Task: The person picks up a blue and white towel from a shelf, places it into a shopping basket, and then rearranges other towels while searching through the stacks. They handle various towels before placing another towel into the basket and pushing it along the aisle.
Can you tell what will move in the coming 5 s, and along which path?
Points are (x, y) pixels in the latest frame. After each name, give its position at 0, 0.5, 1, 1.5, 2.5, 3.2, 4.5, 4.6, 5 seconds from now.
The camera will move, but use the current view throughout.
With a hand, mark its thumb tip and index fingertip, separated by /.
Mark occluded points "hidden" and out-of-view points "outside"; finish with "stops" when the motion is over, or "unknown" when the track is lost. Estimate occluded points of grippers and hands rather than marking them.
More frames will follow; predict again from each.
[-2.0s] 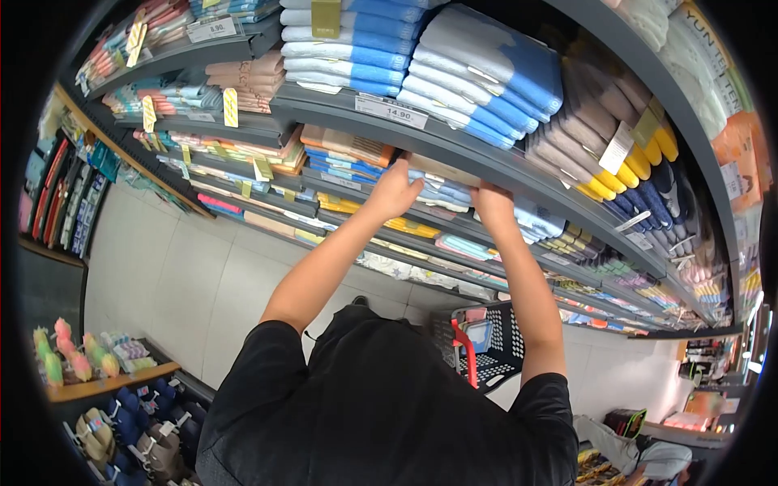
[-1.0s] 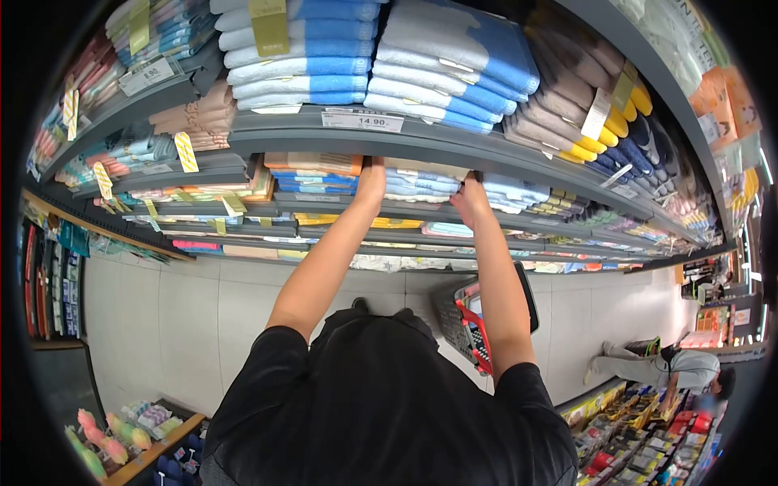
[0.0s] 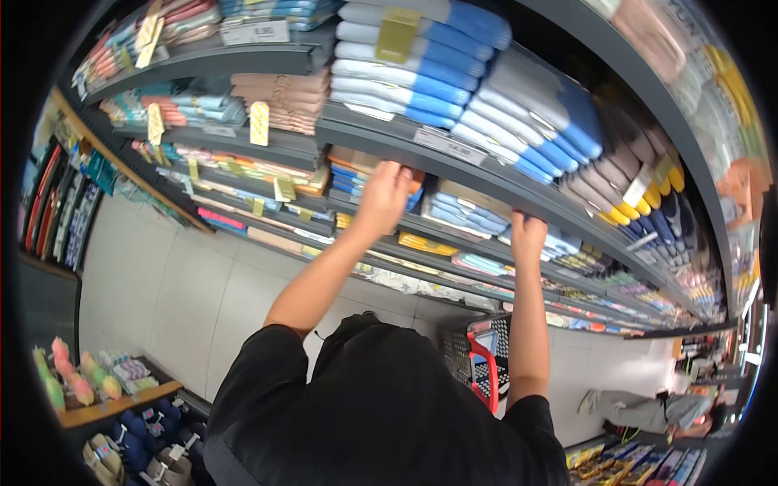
folded beige towel: (475, 198) (476, 198) (491, 205) (503, 206) stops
black wheeled shopping basket with red handle: (484, 355) (484, 355) (484, 355) (484, 355) (502, 351) (498, 352) (512, 355) stops
left hand: (410, 175)/(407, 165) (459, 200)/(455, 177) (474, 197)/(469, 190) (476, 204)/(464, 175) (516, 309)/(522, 295) (512, 372)/(508, 368) (521, 372)/(530, 363) (519, 368)/(529, 361) (531, 365)/(533, 362)
right hand: (514, 207)/(522, 200) (490, 213)/(500, 196) (508, 220)/(509, 210) (534, 233)/(546, 220) (503, 349)/(510, 339) (486, 378)/(487, 373) (513, 374)/(518, 372) (514, 373)/(518, 372) (525, 372)/(527, 374)

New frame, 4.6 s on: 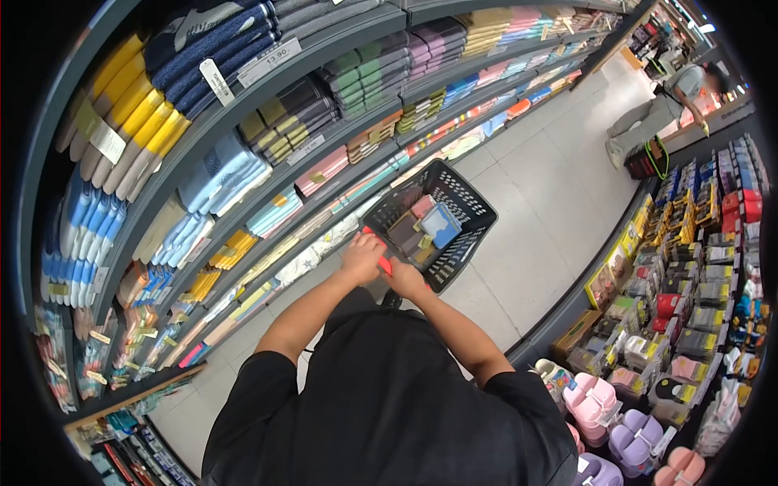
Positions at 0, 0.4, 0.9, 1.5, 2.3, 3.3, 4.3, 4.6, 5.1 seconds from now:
black wheeled shopping basket with red handle: (432, 225) (440, 215) (454, 184) (473, 171) (484, 165) (502, 168) (493, 151) (495, 147) (501, 144)
left hand: (379, 267)/(382, 250) (392, 250)/(393, 244) (412, 234)/(412, 228) (434, 214)/(432, 210) (447, 206)/(446, 200) (457, 202)/(458, 193) (462, 191)/(462, 189) (463, 189)/(463, 187) (470, 184)/(471, 179)
right hand: (383, 273)/(392, 265) (392, 262)/(403, 259) (416, 243)/(423, 240) (442, 224)/(445, 226) (451, 213)/(457, 217) (457, 210)/(466, 211) (464, 200)/(468, 197) (466, 195)/(471, 195) (472, 188)/(476, 189)

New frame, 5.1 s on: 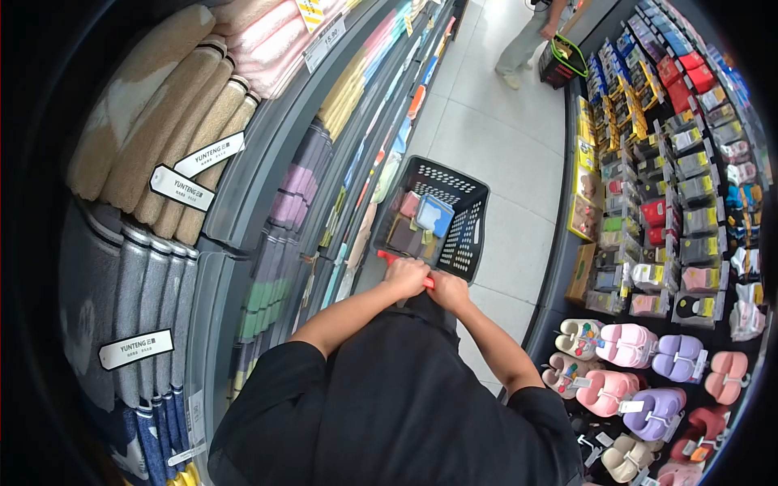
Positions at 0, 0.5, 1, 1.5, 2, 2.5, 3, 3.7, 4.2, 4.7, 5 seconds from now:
black wheeled shopping basket with red handle: (433, 219) (447, 195) (470, 165) (477, 153) (481, 135) (483, 108) (483, 99) (481, 96) (485, 97) (486, 94) (488, 88)
left hand: (424, 283)/(422, 276) (436, 252)/(433, 244) (455, 214)/(451, 210) (460, 196)/(459, 189) (462, 170)/(461, 167) (473, 138)/(471, 137) (476, 130)/(476, 120) (479, 128)/(477, 123) (481, 129)/(479, 122) (485, 127)/(483, 118) (489, 119)/(484, 111)
right hand: (428, 285)/(431, 280) (439, 253)/(443, 250) (458, 220)/(461, 212) (462, 204)/(468, 197) (464, 181)/(470, 176) (476, 148)/(481, 147) (479, 137)/(484, 135) (480, 137)/(483, 134) (481, 135)/(485, 134) (481, 134)/(486, 132) (484, 127)/(488, 125)

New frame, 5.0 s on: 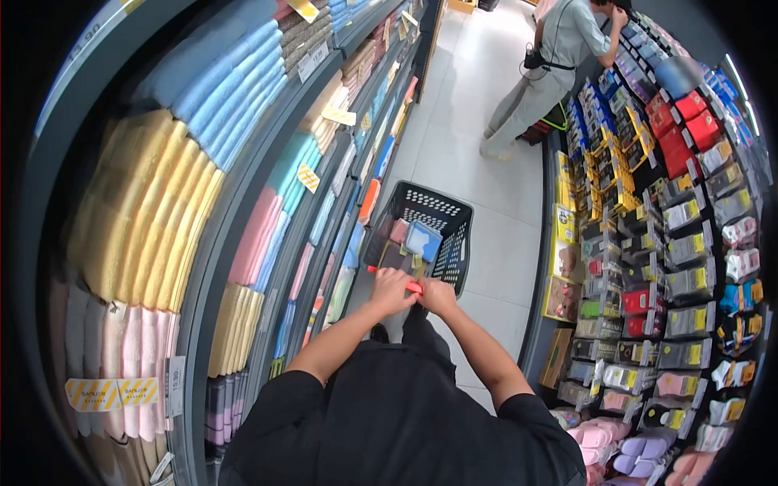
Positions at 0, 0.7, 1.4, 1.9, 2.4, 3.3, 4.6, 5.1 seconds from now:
black wheeled shopping basket with red handle: (421, 241) (441, 200) (441, 174) (436, 152) (440, 145) (442, 149) (450, 157) (451, 160)
left hand: (416, 295)/(412, 282) (435, 246)/(424, 242) (445, 212)/(434, 211) (440, 196)/(437, 186) (438, 186)/(437, 178) (434, 195)/(425, 172) (446, 204)/(442, 197) (453, 211)/(446, 200)
right hand: (415, 294)/(421, 288) (431, 251)/(435, 248) (439, 221)/(444, 217) (442, 200)/(445, 196) (444, 195)/(444, 189) (447, 197)/(444, 188) (465, 209)/(460, 200) (463, 210)/(459, 204)

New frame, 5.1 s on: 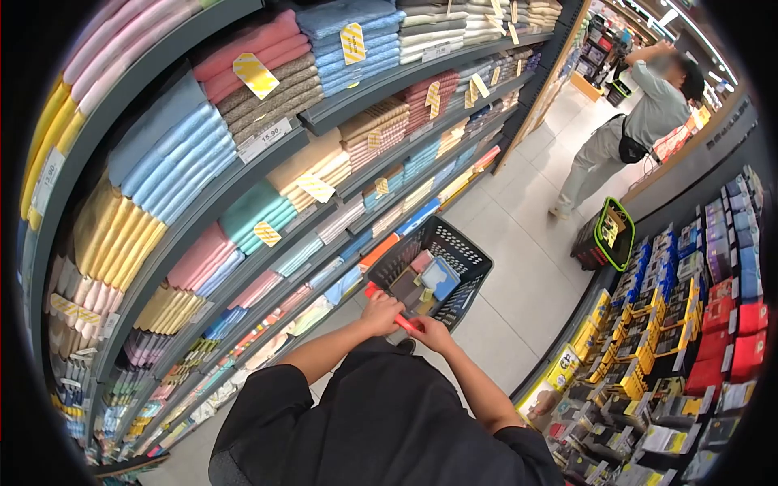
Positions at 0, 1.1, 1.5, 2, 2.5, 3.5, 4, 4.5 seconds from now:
black wheeled shopping basket with red handle: (432, 275) (435, 270) (436, 270) (437, 269) (438, 270) (443, 251) (444, 247) (454, 232)
left hand: (398, 326)/(400, 312) (404, 325)/(403, 309) (408, 315)/(404, 304) (409, 311)/(405, 302) (409, 304)/(405, 299) (419, 304)/(408, 303) (424, 293)/(413, 294) (430, 271)/(422, 273)
right hand: (407, 332)/(412, 322) (408, 326)/(412, 317) (409, 325)/(413, 316) (409, 324)/(413, 317) (410, 322)/(414, 314) (418, 309)/(415, 317) (401, 315)/(402, 313) (409, 291)/(410, 287)

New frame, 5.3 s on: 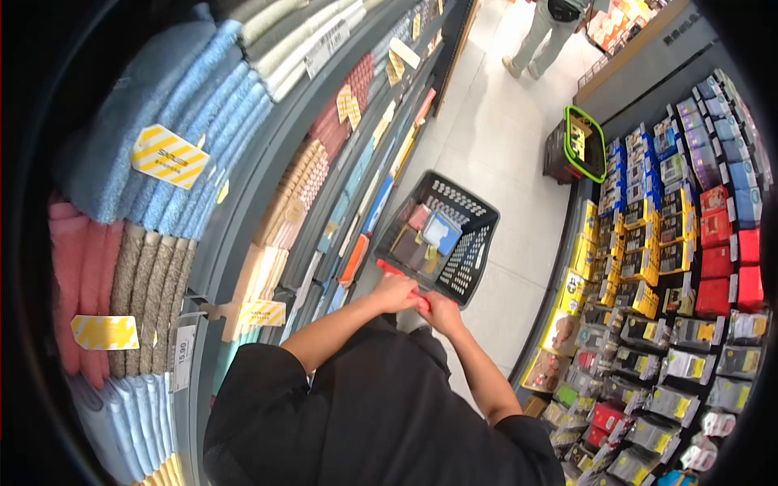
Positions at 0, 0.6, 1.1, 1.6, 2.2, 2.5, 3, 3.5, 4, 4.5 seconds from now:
black wheeled shopping basket with red handle: (439, 237) (439, 235) (430, 240) (424, 257) (404, 304) (399, 333) (383, 368) (365, 399) (350, 434) (334, 456)
left hand: (420, 301)/(412, 291) (420, 307)/(413, 294) (408, 302)/(408, 296) (401, 314)/(398, 309) (389, 345)/(386, 342) (378, 367)/(376, 366) (370, 400)/(368, 398) (353, 432)/(351, 428) (337, 457)/(336, 455) (334, 475)/(330, 474)
right hand: (417, 308)/(421, 296) (418, 310)/(421, 299) (417, 312)/(420, 300) (412, 324)/(418, 314) (398, 357)/(404, 348) (388, 380)/(394, 370) (381, 412)/(384, 401) (362, 441)/(366, 431) (347, 464)/(349, 455) (346, 480)/(346, 475)

